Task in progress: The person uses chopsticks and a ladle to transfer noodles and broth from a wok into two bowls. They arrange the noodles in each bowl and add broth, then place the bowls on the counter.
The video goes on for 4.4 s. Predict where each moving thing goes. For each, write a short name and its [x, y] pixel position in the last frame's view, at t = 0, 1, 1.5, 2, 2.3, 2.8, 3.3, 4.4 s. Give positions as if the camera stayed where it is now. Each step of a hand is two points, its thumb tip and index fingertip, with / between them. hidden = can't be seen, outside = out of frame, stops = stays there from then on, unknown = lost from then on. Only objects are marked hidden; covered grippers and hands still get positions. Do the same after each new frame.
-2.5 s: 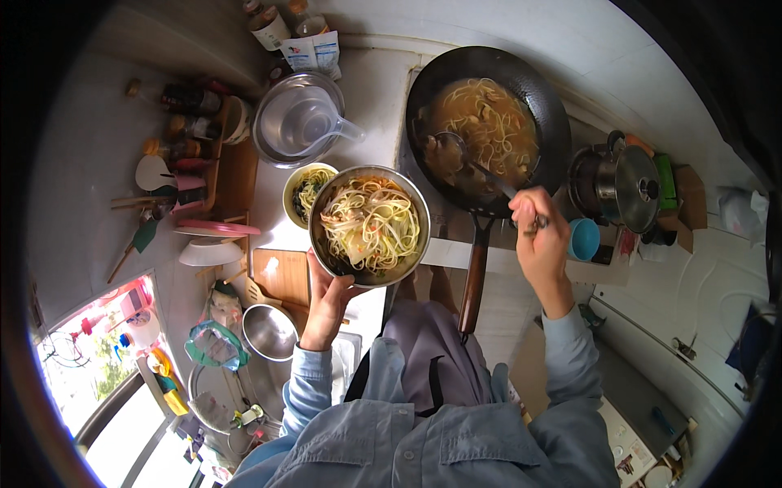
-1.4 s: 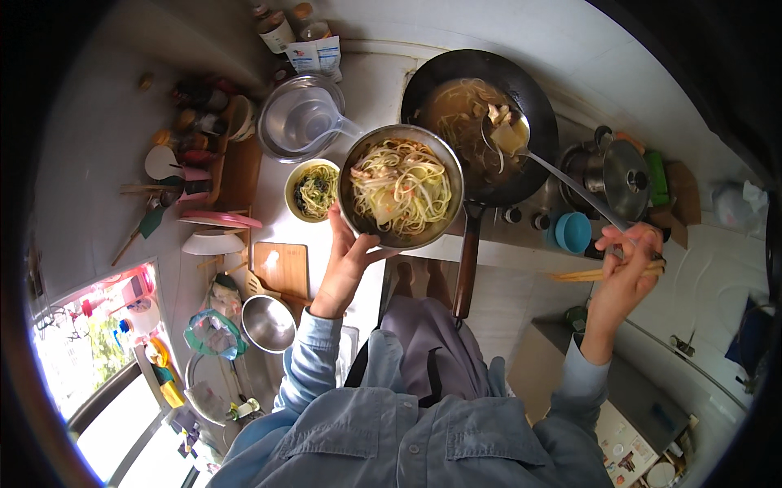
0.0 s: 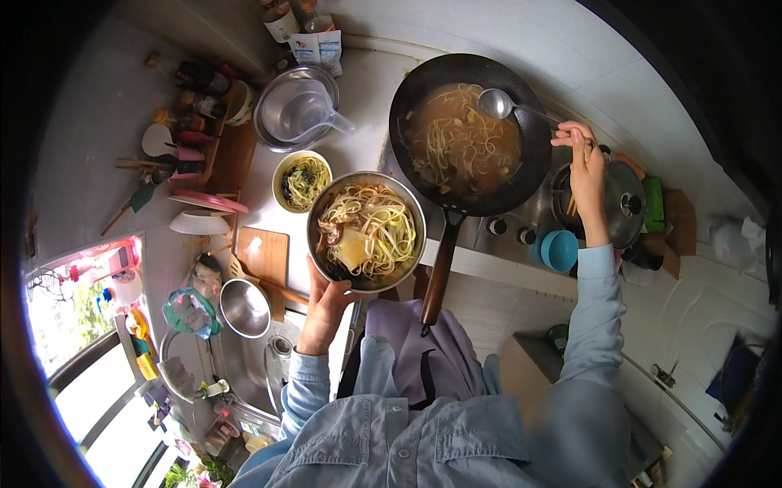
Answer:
steel bowl of noodles: [365, 232] [366, 222] [363, 235] [359, 238] [354, 233] [353, 228] [354, 206] [409, 178]
metal ladle: [528, 113] [522, 136] stops
pair of wooden chopsticks: [579, 181] [576, 240] [505, 163] [478, 180] [478, 175] [486, 151] [491, 139] [647, 102]
left hand: [345, 283]/[320, 241] [349, 273]/[325, 236] [347, 286]/[318, 250] [346, 289]/[317, 254] [339, 283]/[309, 251] [337, 280]/[315, 243] [338, 260]/[313, 219] [380, 228]/[361, 172]
right hand: [576, 128]/[562, 127] [615, 193]/[602, 183] [539, 159]/[531, 168] [492, 172]/[492, 180] [489, 172]/[483, 175] [513, 145]/[506, 149] [524, 148]/[517, 149] [688, 155]/[689, 166]

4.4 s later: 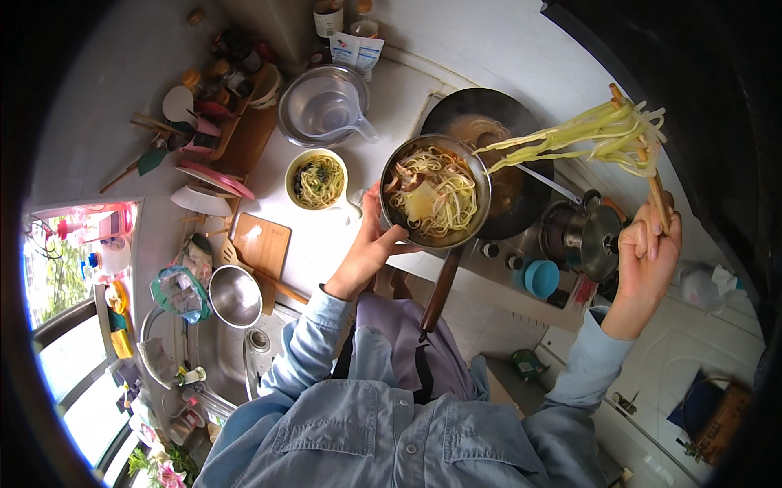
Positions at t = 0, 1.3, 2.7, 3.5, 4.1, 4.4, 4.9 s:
steel bowl of noodles: [435, 192] [428, 201] [425, 196] [410, 194] [372, 216] [375, 221] [380, 217]
pair of wooden chopsticks: [644, 159] [551, 211] [505, 227] [514, 250] [535, 226] [512, 201] [499, 157]
left hand: [403, 233]/[390, 178] [400, 252]/[380, 195] [396, 249]/[370, 194] [386, 245]/[362, 194] [355, 262]/[334, 223] [357, 269]/[341, 230] [360, 266]/[344, 228]
right hand: [670, 202]/[669, 210] [596, 191]/[578, 213] [549, 222]/[536, 233] [568, 251]/[545, 261] [559, 227]/[554, 236] [520, 205]/[524, 210] [514, 158]/[506, 162]

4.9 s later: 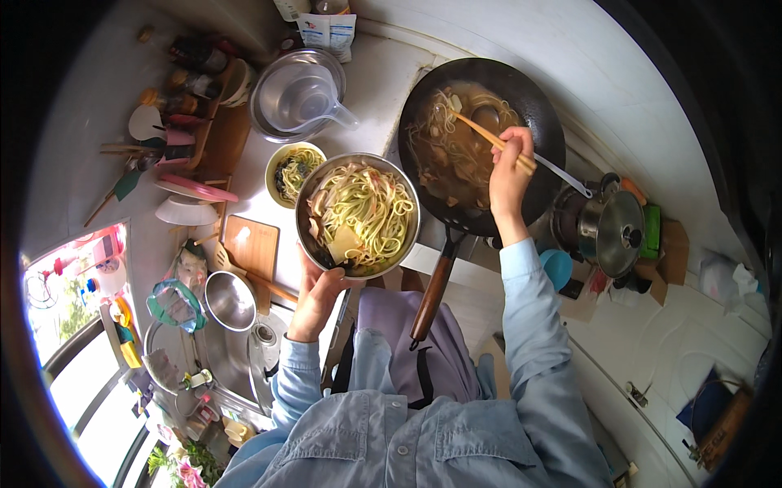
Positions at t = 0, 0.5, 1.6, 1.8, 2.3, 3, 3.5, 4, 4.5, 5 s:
steel bowl of noodles: [358, 216] [357, 213] [365, 208] [367, 207] [376, 205] [357, 218] [361, 210] [379, 204] [410, 198] [417, 208]
pair of wooden chopsticks: [494, 139] [515, 194] [509, 140] [523, 140] [561, 168] [471, 155] [489, 143] [549, 141] [670, 157] [544, 243]
left hand: [338, 272]/[322, 229] [337, 270]/[322, 229] [344, 266]/[318, 216] [345, 266]/[320, 215] [350, 264]/[327, 210] [337, 275]/[313, 228] [341, 271]/[316, 220] [354, 260]/[331, 203] [380, 245]/[358, 184] [379, 262]/[356, 188]
right hand: [511, 139]/[503, 144] [539, 193]/[532, 202] [543, 155]/[535, 157] [565, 166]/[558, 167] [611, 187]/[596, 190] [480, 165]/[479, 159] [522, 151]/[512, 155] [591, 164]/[583, 169] [698, 215]/[695, 228] [600, 244]/[577, 251]

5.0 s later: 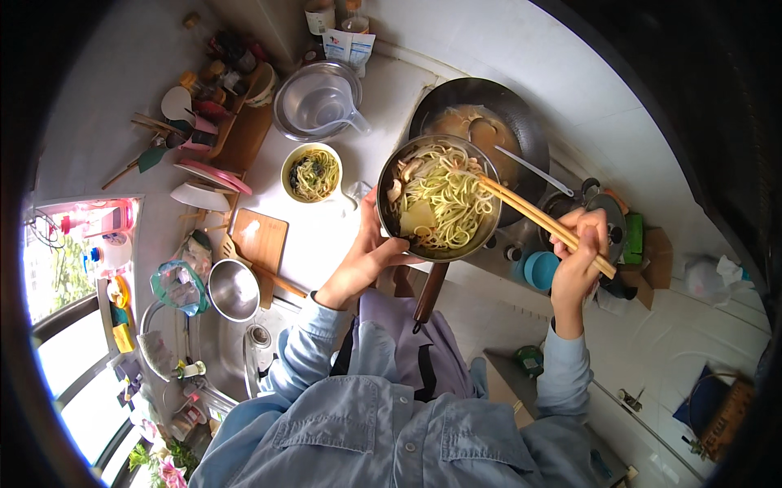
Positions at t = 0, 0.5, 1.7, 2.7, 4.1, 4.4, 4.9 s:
steel bowl of noodles: [439, 198] [428, 193] [375, 212] [399, 189] [401, 199] [362, 216] [356, 219]
metal ladle: [518, 160] [518, 160] [518, 160] [518, 160] [518, 160] [524, 159] [487, 151]
pair of wooden chopsticks: [546, 223] [534, 219] [480, 180] [523, 152] [580, 268] [557, 232] [549, 224]
left hand: [404, 243]/[385, 179] [395, 242]/[374, 185] [356, 256]/[341, 222] [377, 236]/[356, 193] [376, 246]/[360, 200] [341, 262]/[330, 222] [336, 265]/[326, 228]
right hand: [591, 220]/[573, 230] [569, 201]/[550, 218] [487, 189]/[492, 188] [559, 169]/[552, 173] [619, 244]/[613, 240] [566, 179]/[561, 184] [482, 196]/[488, 187]

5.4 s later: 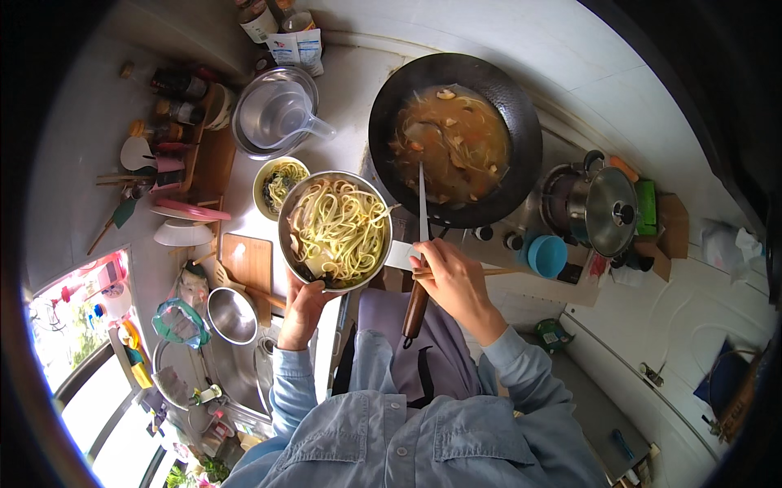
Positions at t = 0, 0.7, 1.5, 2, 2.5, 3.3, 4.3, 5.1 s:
steel bowl of noodles: [335, 231] [352, 217] [364, 205] [364, 199] [360, 204] [342, 202] [355, 222] [357, 231]
pair of wooden chopsticks: [481, 273] [485, 136] [479, 113] [500, 121] [468, 123] [458, 127] [467, 222] [467, 116]
left hand: [319, 283]/[307, 243] [332, 273]/[315, 227] [342, 262]/[318, 215] [342, 257]/[314, 211] [339, 261]/[313, 216] [326, 257]/[304, 215] [340, 270]/[319, 226] [343, 282]/[321, 236]
right hand: [414, 262]/[422, 248] [493, 154]/[502, 151] [519, 117]/[503, 124] [543, 127]/[526, 134] [478, 136]/[479, 134] [502, 117]/[483, 125] [548, 174]/[533, 206] [478, 122]/[476, 120]

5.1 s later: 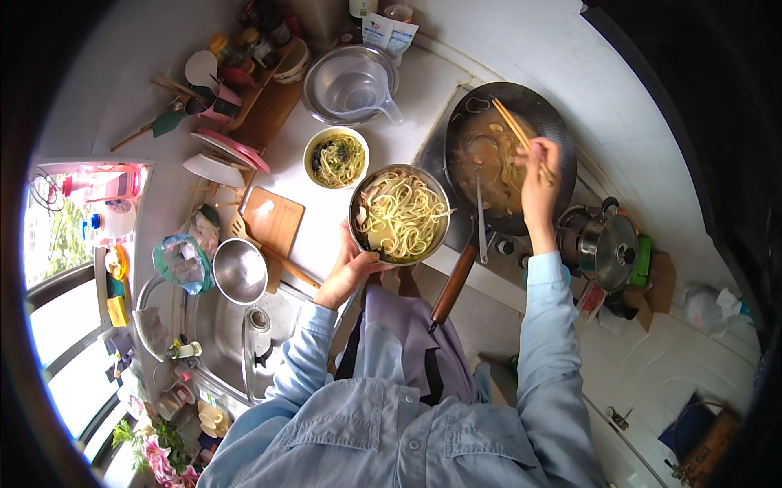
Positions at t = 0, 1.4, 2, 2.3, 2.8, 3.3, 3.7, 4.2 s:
steel bowl of noodles: [400, 215] [404, 201] [405, 198] [404, 199] [405, 198] [405, 197] [404, 197] [389, 204]
pair of wooden chopsticks: [523, 139] [495, 211] [493, 206] [505, 230] [494, 211] [494, 235] [491, 238] hidden
left hand: [374, 259]/[361, 212] [384, 241]/[367, 197] [383, 238]/[367, 195] [384, 236]/[368, 196] [384, 238]/[367, 195] [383, 234]/[368, 195] [382, 235]/[368, 196] [366, 246]/[355, 206]
right hand: [531, 146]/[529, 144] [512, 213]/[507, 216] [506, 208]/[502, 210] [543, 233]/[520, 236] [504, 209]/[497, 214] [521, 246]/[504, 246] [521, 245]/[501, 245] [555, 270]/[557, 262]

